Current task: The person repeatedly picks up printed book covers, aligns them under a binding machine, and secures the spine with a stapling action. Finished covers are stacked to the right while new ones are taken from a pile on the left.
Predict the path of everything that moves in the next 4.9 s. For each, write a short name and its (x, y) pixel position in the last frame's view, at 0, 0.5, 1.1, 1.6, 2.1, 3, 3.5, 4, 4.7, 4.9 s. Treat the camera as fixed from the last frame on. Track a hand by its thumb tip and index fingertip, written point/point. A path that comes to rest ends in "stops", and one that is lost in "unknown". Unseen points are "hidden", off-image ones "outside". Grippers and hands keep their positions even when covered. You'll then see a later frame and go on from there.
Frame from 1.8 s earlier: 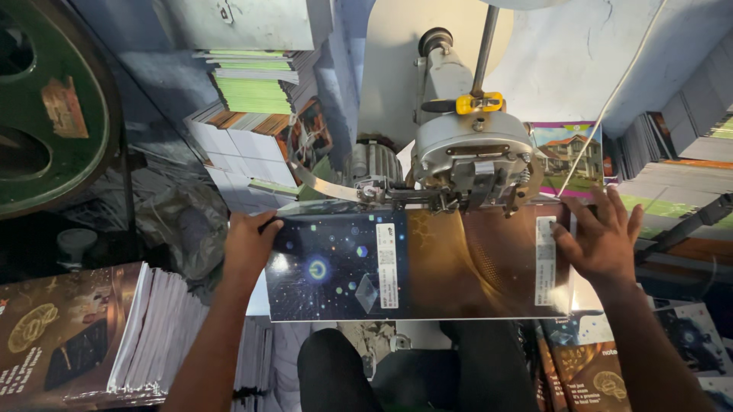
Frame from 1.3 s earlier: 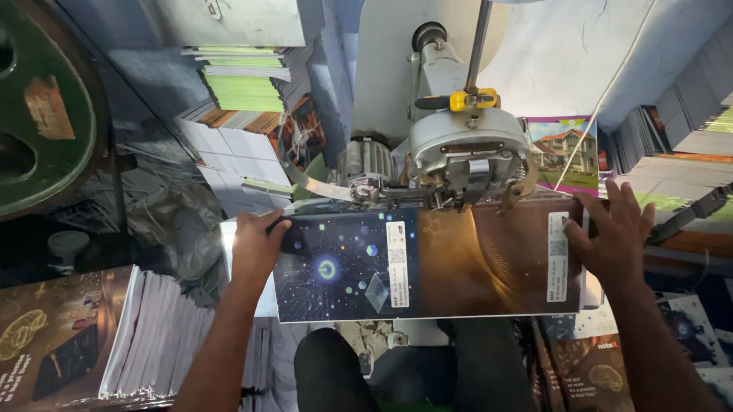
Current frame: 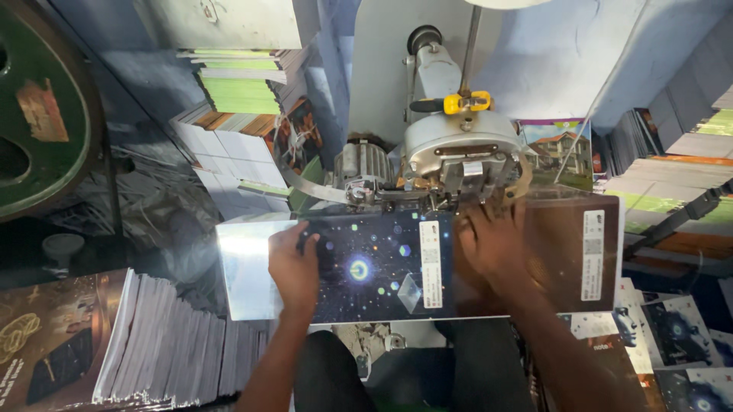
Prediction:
blue and brown printed notebook: (458, 260) (478, 260) (483, 260) (512, 263) (540, 259) (546, 258) (567, 258) (583, 257) stops
left hand: (314, 237)/(303, 225) (335, 241)/(330, 226) (340, 241)/(336, 228) (364, 241)/(361, 227) (389, 247)/(385, 227) (400, 246)/(400, 227) (418, 249)/(419, 224) (433, 249)/(434, 224) stops
right hand: (465, 226)/(467, 211) (480, 226)/(487, 203) (485, 225)/(494, 207) (458, 225)/(465, 206) (480, 227)/(489, 207) (472, 227)/(477, 206) (473, 229)/(480, 205) (487, 228)/(499, 214) (490, 231)/(501, 212) (500, 234)/(507, 205)

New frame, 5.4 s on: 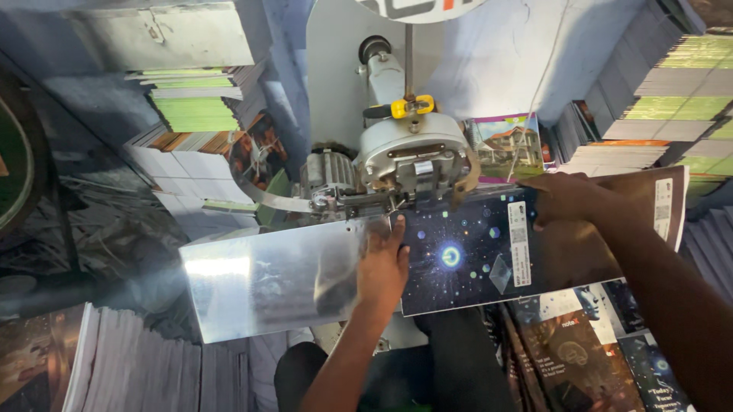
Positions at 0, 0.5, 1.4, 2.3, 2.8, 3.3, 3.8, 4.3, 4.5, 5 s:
blue and brown printed notebook: (543, 239) (577, 246) (693, 297) outside (595, 329) stops
left hand: (407, 250)/(402, 218) (421, 259)/(399, 217) (416, 265)/(398, 221) (416, 266)/(398, 223) (419, 268)/(400, 224) (415, 268)/(399, 223) (410, 274)/(407, 234) (339, 283)/(329, 249) (289, 289)/(273, 258) (114, 357)/(73, 331)
right hand: (538, 225)/(518, 185) (564, 230)/(548, 186) (667, 298)/(679, 282) (684, 306)/(692, 279) (583, 298)/(586, 264) (522, 245)/(528, 210) (450, 250)/(445, 220) (410, 232)/(423, 205) stops

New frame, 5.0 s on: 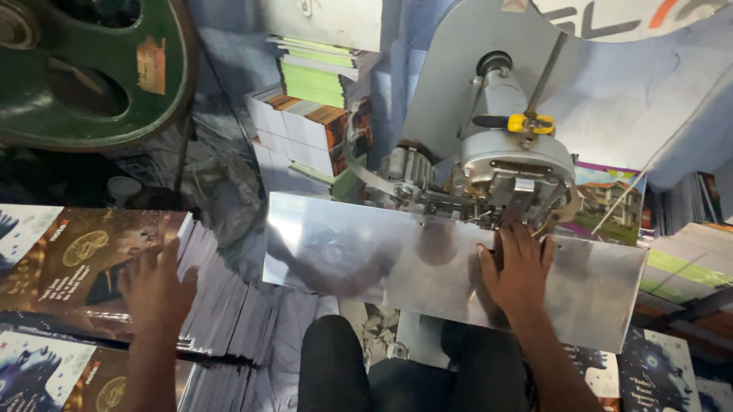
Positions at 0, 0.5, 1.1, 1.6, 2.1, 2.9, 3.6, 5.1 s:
blue and brown printed notebook: (48, 261) (48, 261) (3, 266) outside outside (150, 291) (264, 280) (291, 273)
left hand: (196, 272)/(175, 239) (171, 292)/(135, 273) (162, 321)/(163, 288) (195, 320)/(195, 298) (226, 337)/(223, 310) (277, 312)/(265, 283) (304, 251)/(295, 222) (315, 244)/(301, 228)
right hand: (480, 251)/(502, 229) (481, 251)/(503, 229) (478, 249)/(498, 226) (346, 302)/(348, 277) (272, 261)/(250, 289) (321, 286)/(317, 272) (401, 282)/(390, 260) (429, 312)/(422, 300)

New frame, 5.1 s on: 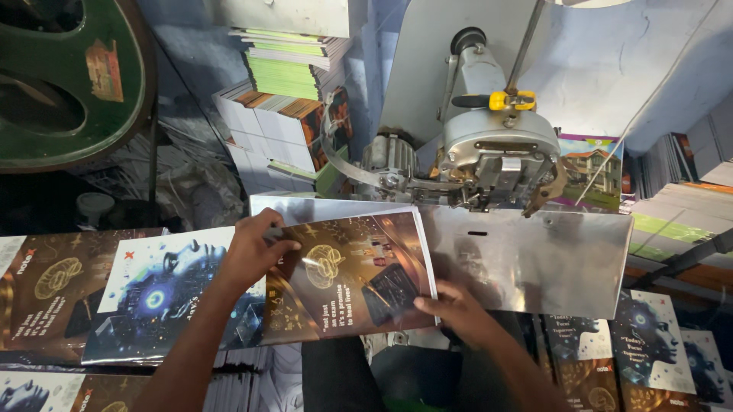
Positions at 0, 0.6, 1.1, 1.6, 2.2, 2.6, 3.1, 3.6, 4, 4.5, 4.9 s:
blue and brown printed notebook: (266, 286) (269, 281) (278, 277) (278, 280) (280, 273) (272, 281) (263, 278) (228, 255) (197, 241) (182, 253) (164, 246)
left hand: (298, 245)/(281, 230) (262, 245)/(242, 230) (169, 239)/(147, 231) (144, 261)/(108, 261) (121, 314)/(120, 302) (119, 330)/(121, 311) (107, 322)/(97, 309) outside outside outside outside
right hand: (422, 302)/(414, 289) (428, 305)/(421, 307) (434, 301)/(426, 303) (435, 298)/(426, 303) (433, 291)/(423, 290) (423, 298)/(418, 286) (420, 294)/(412, 291) (407, 270)/(401, 274) (391, 245)/(381, 255) (382, 252)/(373, 230) (366, 274)/(350, 268)

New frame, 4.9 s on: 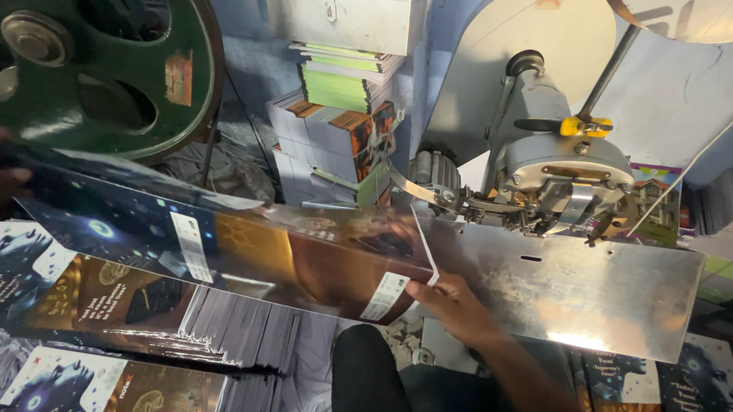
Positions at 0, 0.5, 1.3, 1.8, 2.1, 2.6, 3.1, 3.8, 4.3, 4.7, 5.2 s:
blue and brown printed notebook: (223, 240) (228, 221) (311, 240) (346, 251) (367, 254) (385, 260) (393, 262) (398, 263) (403, 267) (427, 270) (445, 272)
left hand: (54, 166)/(41, 144) (58, 136)/(39, 106) (189, 175)/(190, 158) (236, 191)/(238, 177) (261, 197)/(264, 184) (279, 206)/(283, 186) (285, 209)/(291, 192) (287, 211)/(292, 195) (290, 215)/(294, 197) (308, 216)/(308, 194) (327, 220)/(327, 194)
right hand: (413, 288)/(396, 280) (407, 246)/(391, 243) (458, 235)/(460, 246) (494, 242)/(493, 257) (511, 250)/(518, 262) (529, 252)/(548, 268) (538, 262)/(557, 231) (542, 261)/(561, 234) (548, 263)/(568, 234) (576, 267)/(597, 237) (599, 271)/(616, 238)

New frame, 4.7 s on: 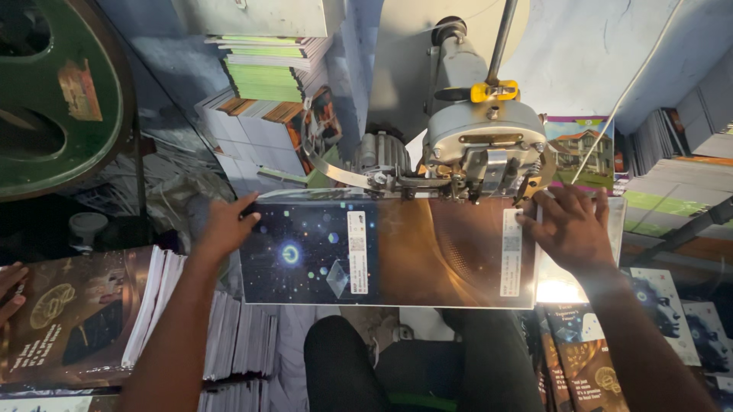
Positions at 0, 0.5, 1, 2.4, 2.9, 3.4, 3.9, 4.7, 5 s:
blue and brown printed notebook: (384, 252) (401, 251) (410, 250) (458, 253) (462, 253) (466, 253) (470, 253) (505, 253) (507, 253)
left hand: (256, 217)/(253, 194) (276, 218)/(271, 191) (282, 219)/(278, 192) (328, 228)/(317, 209) (332, 229)/(321, 210) (319, 223)/(252, 209) (336, 232)/(326, 211) (370, 238)/(364, 215) (372, 238)/(366, 216)
right hand: (522, 225)/(538, 193) (543, 225)/(555, 191) (551, 226)/(565, 193) (500, 226)/(518, 196) (505, 223)/(527, 207) (478, 219)/(491, 194) (481, 220)/(494, 197) (493, 220)/(501, 192) (496, 221)/(500, 191)

